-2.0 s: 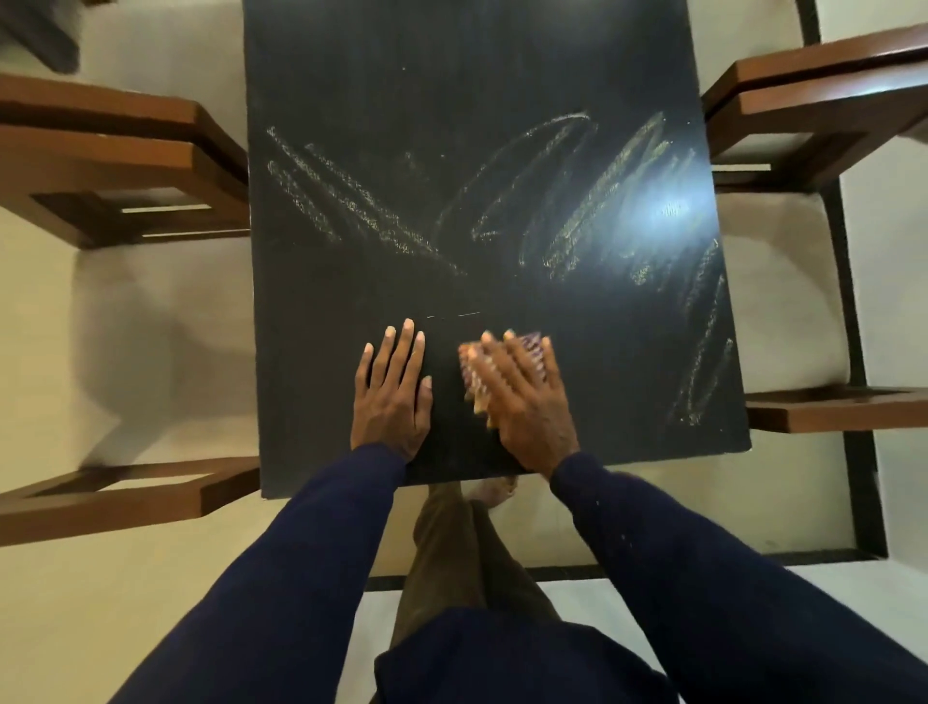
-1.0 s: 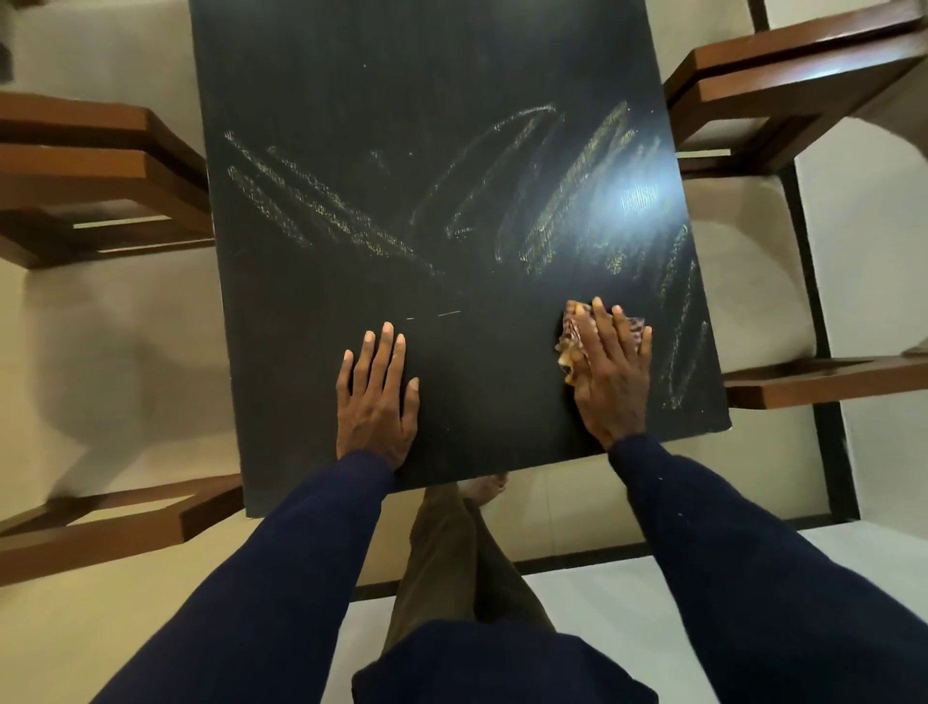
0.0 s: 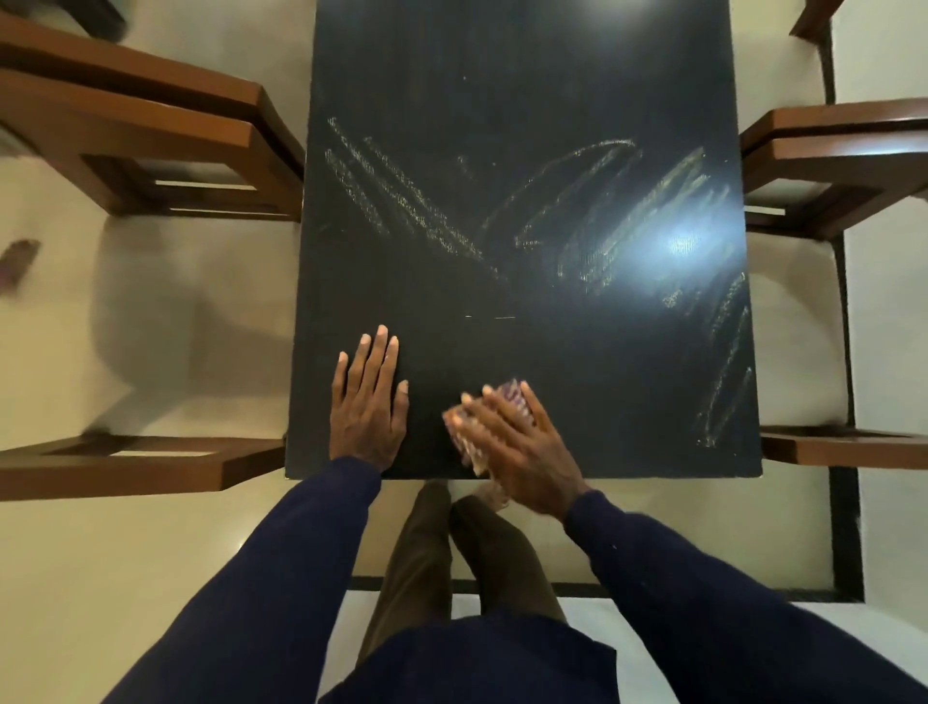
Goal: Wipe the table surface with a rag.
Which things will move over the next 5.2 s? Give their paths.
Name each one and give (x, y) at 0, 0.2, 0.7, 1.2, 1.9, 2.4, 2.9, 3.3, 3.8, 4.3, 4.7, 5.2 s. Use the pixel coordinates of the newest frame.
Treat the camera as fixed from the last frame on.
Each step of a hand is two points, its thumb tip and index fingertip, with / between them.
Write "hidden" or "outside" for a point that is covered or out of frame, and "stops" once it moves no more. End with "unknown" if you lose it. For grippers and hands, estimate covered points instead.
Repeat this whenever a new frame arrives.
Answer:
checkered rag: (486, 422) (587, 422) (602, 437) (690, 368) (680, 367) (691, 303) (724, 304) (688, 393) (649, 365) (708, 339) (688, 438) (663, 389)
left hand: (397, 383)/(385, 341) (397, 385)/(383, 344) (496, 398)/(494, 352) (605, 389)/(598, 345) (620, 382)/(621, 342) (608, 377)/(600, 337) (606, 376)/(599, 337) (605, 375)/(598, 335) (591, 371)/(574, 334) (595, 371)/(574, 335) (596, 371)/(576, 335) (611, 379)/(601, 339)
right hand: (483, 458)/(468, 409) (583, 446)/(571, 403) (591, 467)/(589, 417) (670, 388)/(685, 338) (666, 398)/(669, 345) (675, 320)/(676, 278) (708, 318)/(708, 278) (685, 420)/(669, 375) (635, 394)/(636, 343) (690, 353)/(691, 312) (677, 473)/(663, 426) (648, 418)/(651, 368)

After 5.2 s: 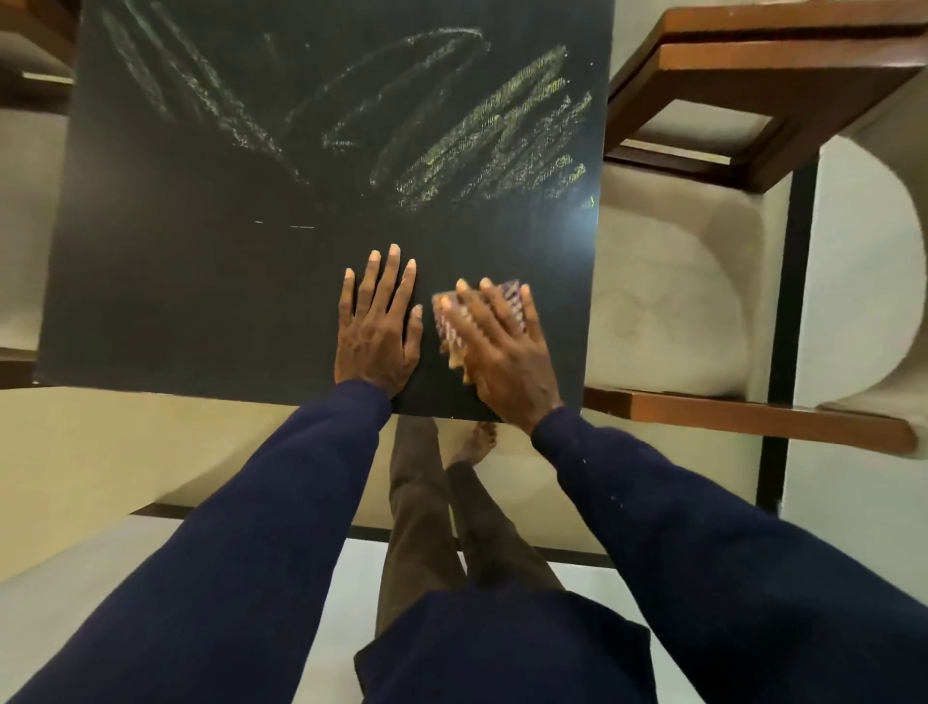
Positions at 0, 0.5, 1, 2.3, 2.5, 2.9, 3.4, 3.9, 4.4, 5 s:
checkered rag: (477, 322) (525, 216) (529, 217) (543, 165) (506, 151) (550, 101) (572, 121) (555, 142) (487, 182) (450, 198)
left hand: (411, 304)/(403, 258) (415, 304)/(410, 257) (406, 298)/(391, 252) (394, 207)/(378, 159) (433, 184)/(424, 134) (436, 177)/(430, 128) (436, 173)/(430, 125) (436, 175)/(429, 126) (389, 190)/(370, 141) (326, 253)/(305, 209)
right hand: (462, 355)/(460, 296) (506, 227)/(508, 178) (512, 232)/(509, 185) (526, 179)/(527, 130) (492, 177)/(490, 117) (527, 117)/(537, 69) (551, 144)/(561, 92) (544, 170)/(538, 110) (483, 219)/(465, 155) (457, 226)/(427, 174)

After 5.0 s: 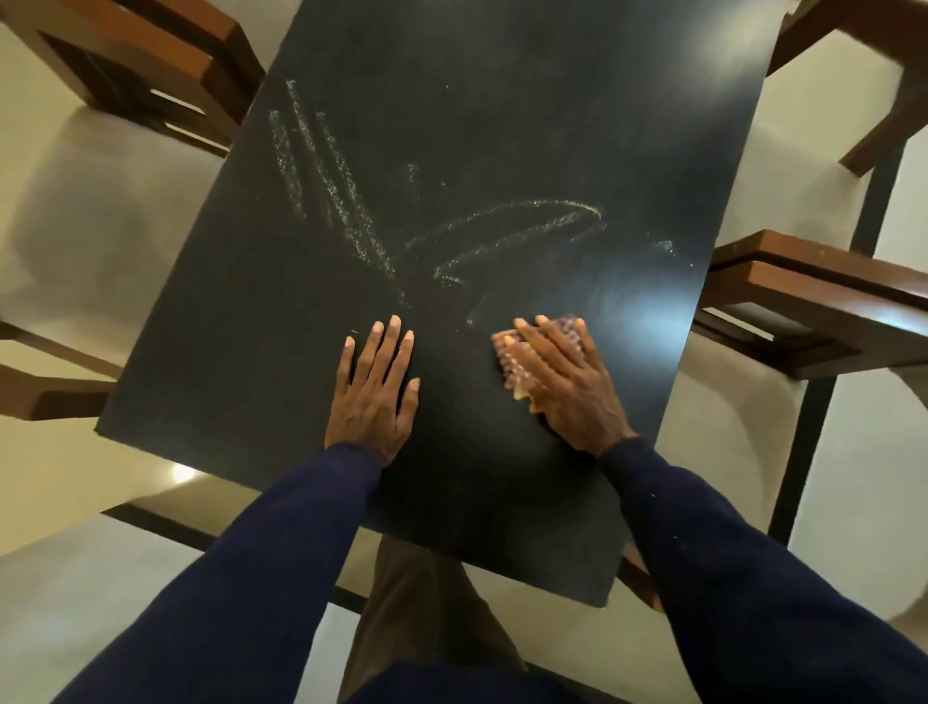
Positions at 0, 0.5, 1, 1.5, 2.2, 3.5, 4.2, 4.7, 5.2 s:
checkered rag: (536, 357) (489, 348) (492, 321) (568, 319) (534, 337) (597, 310) (647, 278) (670, 235) (680, 231)
left hand: (408, 377)/(400, 331) (407, 376)/(398, 331) (407, 375)/(399, 330) (407, 375)/(400, 330) (407, 374)/(399, 330) (410, 381)/(412, 338) (552, 313)/(561, 269) (566, 305)/(578, 260) (565, 305)/(578, 259)
right hand: (534, 381)/(522, 331) (487, 377)/(471, 322) (482, 344)/(473, 288) (553, 329)/(561, 287) (517, 352)/(519, 305) (583, 322)/(591, 279) (622, 293)/(640, 250) (649, 240)/(670, 206) (657, 238)/(675, 200)

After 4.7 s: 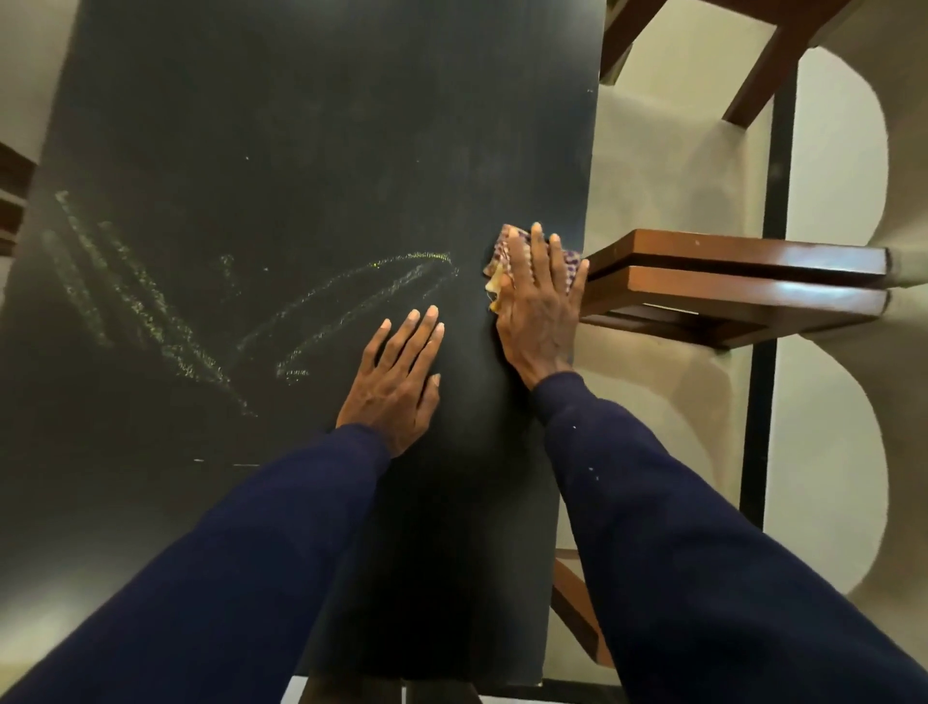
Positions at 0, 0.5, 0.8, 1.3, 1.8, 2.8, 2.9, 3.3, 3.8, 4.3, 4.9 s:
checkered rag: (529, 267) (537, 262) (502, 325) (472, 283) (483, 242) (536, 214) (521, 169) (481, 281) (443, 181) (484, 116) (474, 118)
left hand: (431, 371)/(432, 320) (430, 370)/(432, 319) (427, 370)/(420, 318) (428, 368)/(421, 315) (421, 365)/(407, 313) (421, 364)/(406, 310) (421, 365)/(407, 310) (420, 365)/(405, 310) (420, 366)/(404, 311) (421, 364)/(403, 310) (329, 248)/(300, 205)
right hand: (508, 278)/(523, 235) (515, 275)/(525, 229) (495, 347)/(486, 296) (468, 306)/(453, 252) (468, 266)/(465, 213) (524, 235)/(519, 187) (503, 183)/(504, 143) (485, 307)/(456, 266) (446, 202)/(415, 153) (470, 121)/(467, 86) (460, 124)/(453, 88)

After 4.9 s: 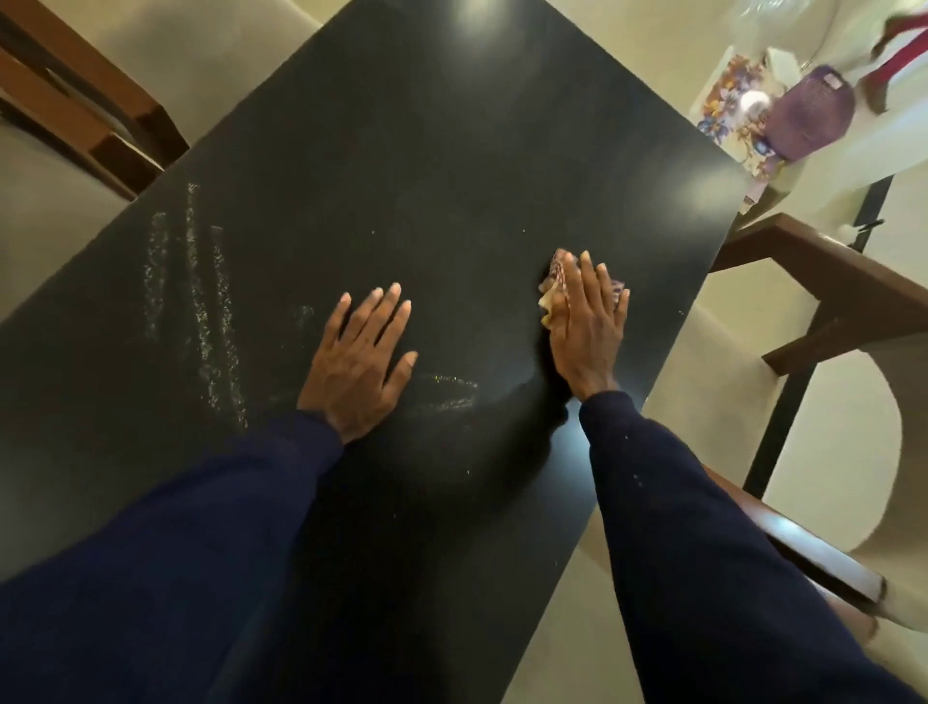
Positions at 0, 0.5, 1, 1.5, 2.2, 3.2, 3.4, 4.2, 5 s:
checkered rag: (580, 293) (470, 364) (396, 410) (363, 399) (220, 455) (348, 389) (252, 357) (174, 409) (200, 378)
left hand: (407, 349)/(400, 298) (358, 327)/(356, 284) (118, 437)/(93, 383) (88, 466)/(72, 413) (91, 471)/(75, 415) (93, 470)/(77, 414) (93, 470)/(79, 414) (71, 460)/(46, 404) (59, 398)/(41, 334)
right hand: (566, 293)/(573, 260) (471, 381)/(454, 338) (389, 437)/(375, 382) (348, 427)/(354, 361) (218, 492)/(188, 426) (333, 397)/(330, 350) (232, 376)/(233, 317) (179, 444)/(141, 383) (211, 399)/(173, 353)

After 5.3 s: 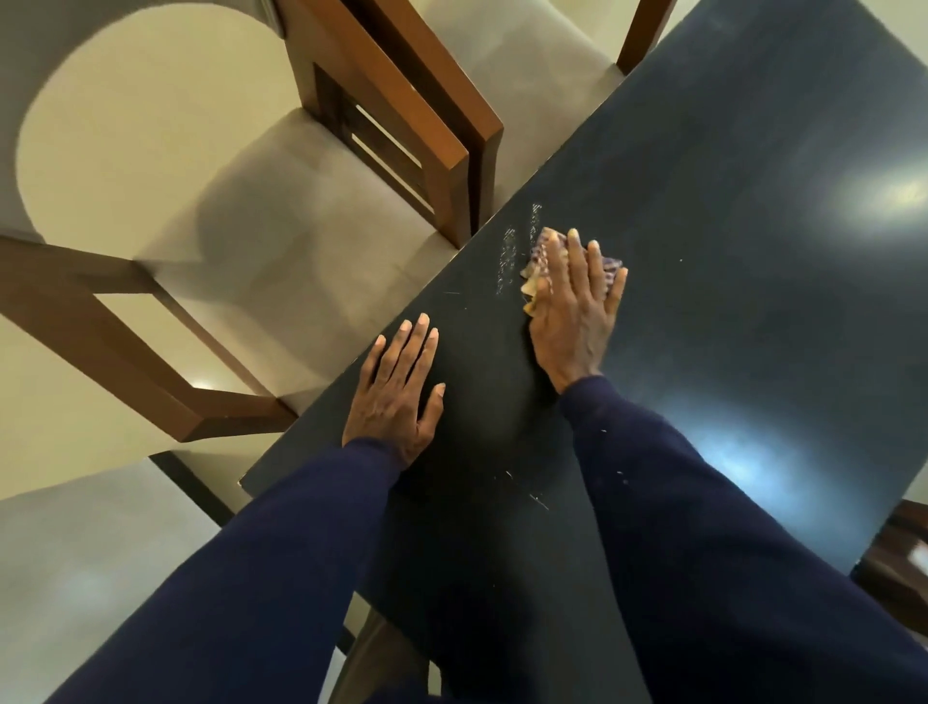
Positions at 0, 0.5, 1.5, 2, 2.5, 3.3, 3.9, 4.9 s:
checkered rag: (568, 270) (576, 254) (505, 303) (474, 299) (455, 267) (428, 312) (397, 358) (395, 337)
left hand: (436, 382)/(426, 329) (433, 377)/(418, 324) (433, 378)/(416, 325) (432, 378)/(416, 325) (393, 381)/(368, 337) (382, 421)/(363, 375) (365, 451)/(341, 405) (337, 469)/(310, 428)
right hand: (546, 280)/(557, 235) (560, 267)/(564, 219) (506, 326)/(487, 282) (469, 330)/(453, 279) (434, 294)/(428, 255) (419, 343)/(398, 289) (394, 386)/(370, 339) (387, 366)/(363, 316)

